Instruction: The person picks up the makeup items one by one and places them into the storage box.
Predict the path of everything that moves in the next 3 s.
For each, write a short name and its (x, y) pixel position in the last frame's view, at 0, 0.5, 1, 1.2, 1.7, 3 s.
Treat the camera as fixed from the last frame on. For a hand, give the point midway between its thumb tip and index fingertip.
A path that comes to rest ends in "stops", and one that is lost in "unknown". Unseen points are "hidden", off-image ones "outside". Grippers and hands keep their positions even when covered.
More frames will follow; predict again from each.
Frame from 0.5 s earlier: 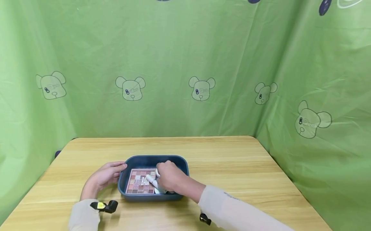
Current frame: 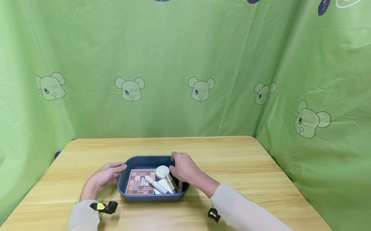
right hand: (181, 162) (193, 157) (194, 165) stops

